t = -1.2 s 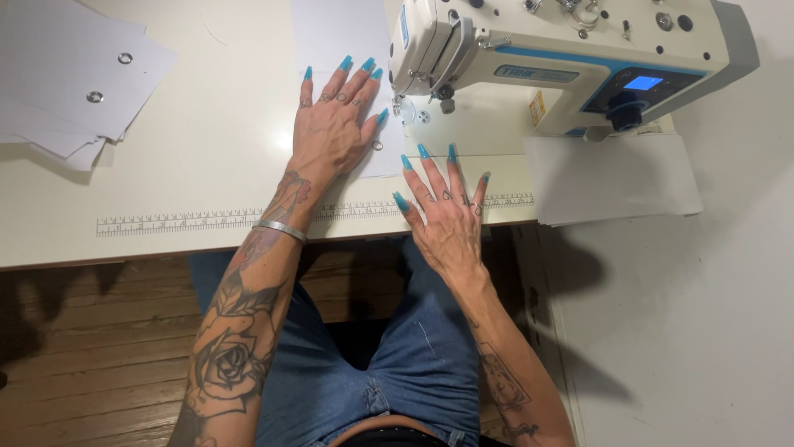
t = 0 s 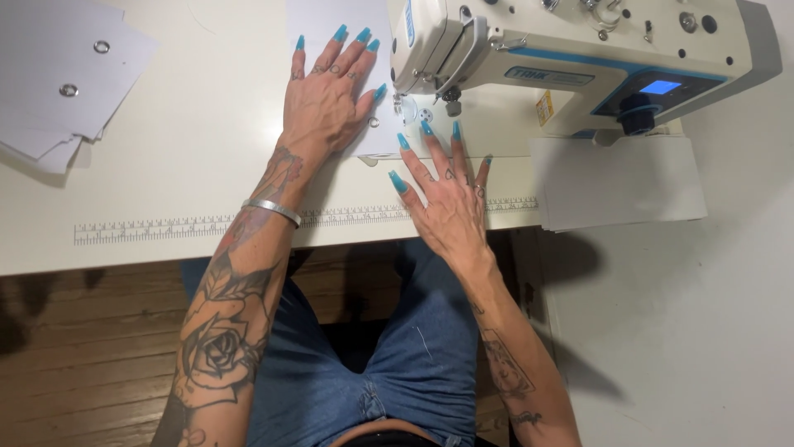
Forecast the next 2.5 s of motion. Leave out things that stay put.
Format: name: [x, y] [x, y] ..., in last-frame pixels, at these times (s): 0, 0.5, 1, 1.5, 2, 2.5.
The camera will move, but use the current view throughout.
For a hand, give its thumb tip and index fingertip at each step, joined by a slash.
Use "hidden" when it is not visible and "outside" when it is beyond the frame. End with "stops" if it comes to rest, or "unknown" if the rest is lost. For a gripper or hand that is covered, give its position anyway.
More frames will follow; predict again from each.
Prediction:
white fabric piece with metal eyelets: [344, 93] [342, 83] [343, 73] [343, 68] [344, 63] [343, 57]
left hand: [377, 89]/[372, 48] [377, 80]/[372, 39] [377, 68]/[372, 25] [378, 61]/[372, 20] [374, 56]/[369, 15] [373, 51]/[367, 13]
right hand: [399, 186]/[403, 148] [400, 175]/[402, 137] [396, 171]/[403, 129] [402, 200]/[409, 153] stops

